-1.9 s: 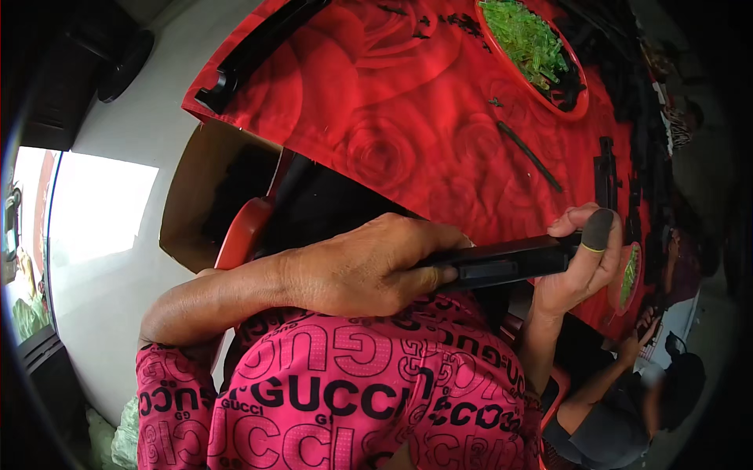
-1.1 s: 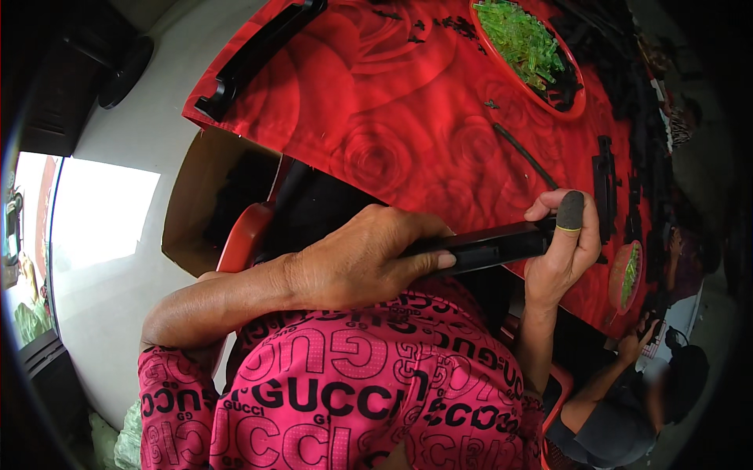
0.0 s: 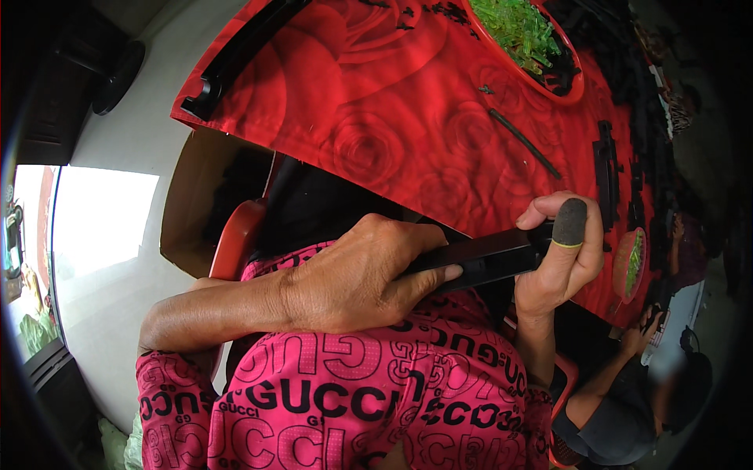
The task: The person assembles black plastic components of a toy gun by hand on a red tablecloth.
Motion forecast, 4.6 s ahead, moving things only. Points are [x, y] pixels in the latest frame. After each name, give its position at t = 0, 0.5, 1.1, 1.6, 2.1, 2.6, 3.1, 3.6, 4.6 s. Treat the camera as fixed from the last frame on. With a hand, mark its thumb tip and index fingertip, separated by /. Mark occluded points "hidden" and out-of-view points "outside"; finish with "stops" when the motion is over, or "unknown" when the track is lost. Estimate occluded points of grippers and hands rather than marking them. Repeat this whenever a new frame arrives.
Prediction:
long black plastic toy gun part: [474, 260] [458, 240] [446, 235] [443, 236] [443, 232] [458, 206] [456, 204] [461, 197] [461, 204]
left hand: [450, 279]/[439, 266] [436, 261]/[424, 250] [430, 253]/[403, 250] [429, 254]/[402, 250] [428, 252]/[399, 247] [435, 225]/[417, 227] [433, 228]/[414, 217] [442, 231]/[428, 217] [451, 230]/[423, 224]
right hand: [574, 210]/[540, 203] [514, 256]/[500, 213] [488, 245]/[473, 225] [485, 250]/[475, 231] [481, 247]/[475, 229] [526, 227]/[535, 199] [474, 242]/[479, 213] [485, 233]/[494, 210] [484, 236]/[490, 212]

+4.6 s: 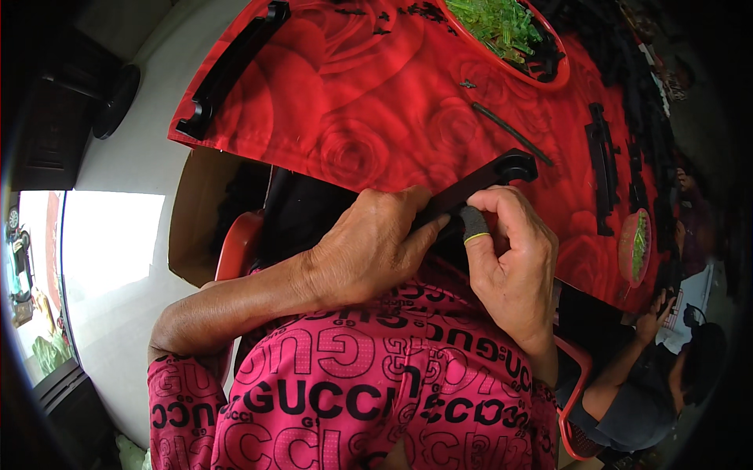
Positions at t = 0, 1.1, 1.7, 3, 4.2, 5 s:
long black plastic toy gun part: [449, 197] [435, 196] [431, 205] [435, 206] [442, 222] [435, 225]
left hand: [442, 224]/[415, 221] [422, 215]/[407, 221] [415, 219]/[392, 231] [424, 222]/[397, 230] [424, 243]/[395, 239] [430, 243]/[398, 238]
right hand: [475, 228]/[477, 202] [491, 198]/[479, 167] [464, 202]/[450, 190] [474, 207]/[455, 181] [476, 234]/[469, 199] [464, 235]/[456, 213]

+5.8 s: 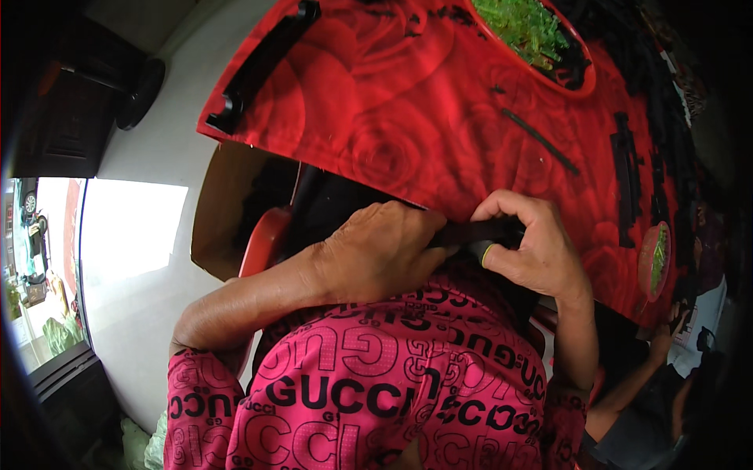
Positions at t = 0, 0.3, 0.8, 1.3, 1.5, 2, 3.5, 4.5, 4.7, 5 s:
long black plastic toy gun part: [459, 234] [459, 236] [460, 237] [469, 230] [468, 222] [463, 238] [465, 251] [466, 256] stops
left hand: [444, 251]/[424, 244] [445, 255]/[426, 252] [442, 257]/[426, 253] [446, 250]/[431, 233] [443, 238]/[434, 209] [421, 243]/[429, 226] [439, 267]/[435, 251] [439, 266]/[423, 253] [442, 276]/[433, 261] [445, 276]/[438, 266]
right hand: [488, 250]/[485, 228] [490, 247]/[481, 230] [490, 249]/[480, 230] [503, 245]/[495, 224] [509, 242]/[501, 220] [520, 260]/[516, 234] [514, 269]/[502, 238] [507, 275]/[491, 243] [512, 281]/[498, 233] [503, 241]/[499, 226]

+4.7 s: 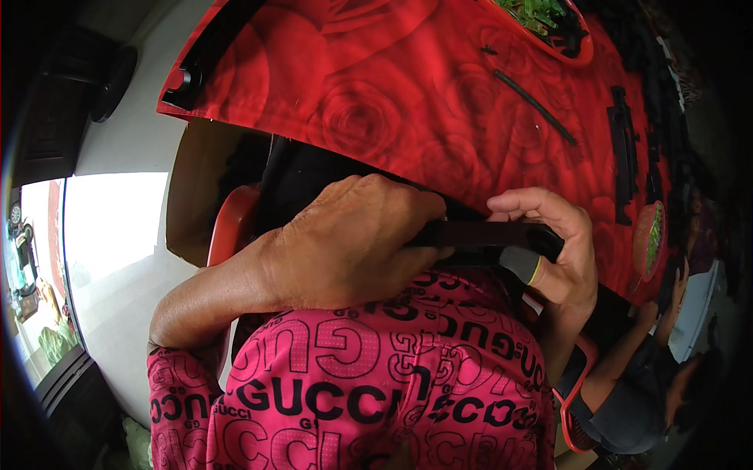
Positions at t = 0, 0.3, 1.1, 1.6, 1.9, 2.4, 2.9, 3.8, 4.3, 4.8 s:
long black plastic toy gun part: [464, 235] [465, 233] [484, 205] [473, 188] [474, 185] [477, 180] [486, 185] [486, 194] [486, 193] [479, 196]
left hand: [433, 253]/[422, 236] [436, 252]/[428, 241] [456, 227]/[449, 210] [444, 214]/[441, 195] [448, 209]/[442, 192] [454, 209]/[446, 190] [467, 217]/[445, 200] [475, 211]/[456, 205] [474, 211]/[456, 204] [465, 211]/[445, 199]
right hand: [514, 259]/[496, 204] [504, 214]/[497, 196] [582, 167]/[568, 142] [494, 225]/[499, 190] [498, 225]/[503, 192] [496, 220]/[506, 195] [501, 218]/[511, 205] [515, 231]/[516, 202] [520, 231]/[515, 199] [518, 210]/[515, 179]

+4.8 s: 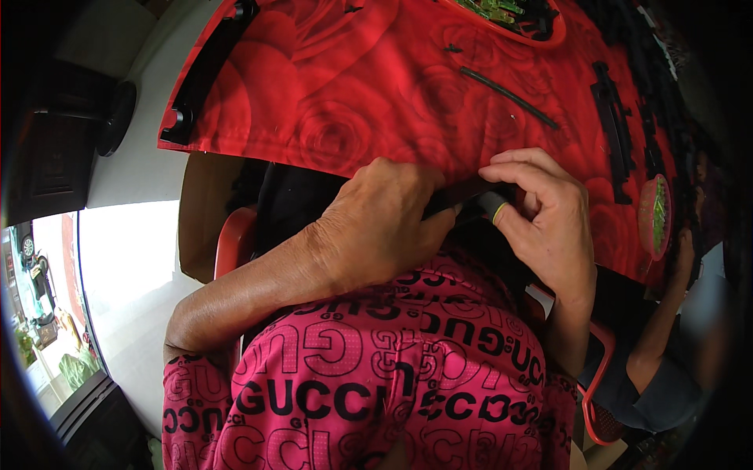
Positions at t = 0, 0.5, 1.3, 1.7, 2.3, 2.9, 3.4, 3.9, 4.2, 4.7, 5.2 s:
thin dark metal rod: [512, 96] [512, 96] [512, 96] [483, 66] [509, 197] [533, 202] [530, 203] [534, 195] [536, 202] [528, 198] [538, 202]
right hand: [500, 202]/[491, 171] [492, 200]/[482, 181] [509, 96]/[507, 79] [500, 86]/[500, 73] [618, 170]/[582, 190] [615, 173]/[564, 206] [603, 177]/[554, 208] [596, 161]/[553, 200] [606, 177]/[557, 211] [591, 165]/[545, 205] [602, 174]/[558, 210]

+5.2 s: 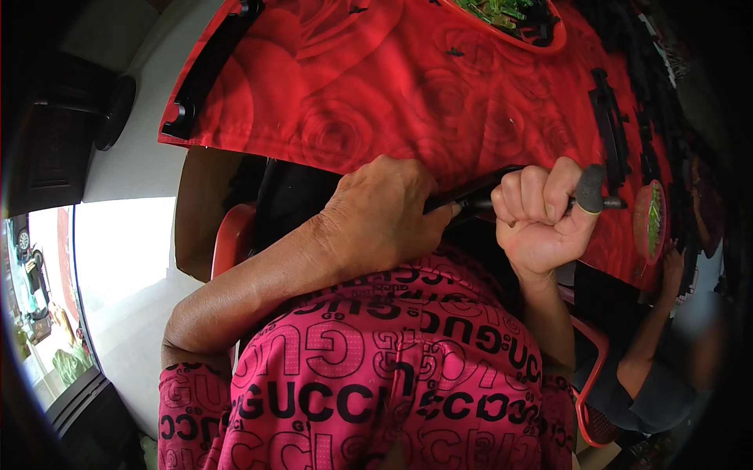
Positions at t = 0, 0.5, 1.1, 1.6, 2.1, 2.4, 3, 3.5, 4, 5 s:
long black plastic toy gun part: [462, 194] [461, 193] [462, 198] [478, 192] [483, 187] [488, 199] [510, 194] [489, 177] [463, 157] [467, 162]
thin dark metal rod: [537, 203] [533, 205] [548, 112] [517, 99] [512, 92] stops
left hand: [443, 210]/[417, 207] [444, 208]/[419, 205] [441, 209]/[420, 212] [451, 208]/[437, 210] [464, 209]/[453, 203] [467, 219]/[454, 213] [490, 231]/[492, 181] [468, 217]/[458, 207] [440, 193]/[443, 179] [448, 198]/[437, 188]
right hand: [599, 178]/[555, 212] [592, 175]/[545, 214] [564, 82]/[553, 103] [508, 100]/[507, 83] [553, 120]/[520, 114] [540, 130]/[527, 125] [568, 118]/[552, 110] [558, 97]/[551, 63] [487, 180]/[496, 140] [485, 189]/[494, 173]

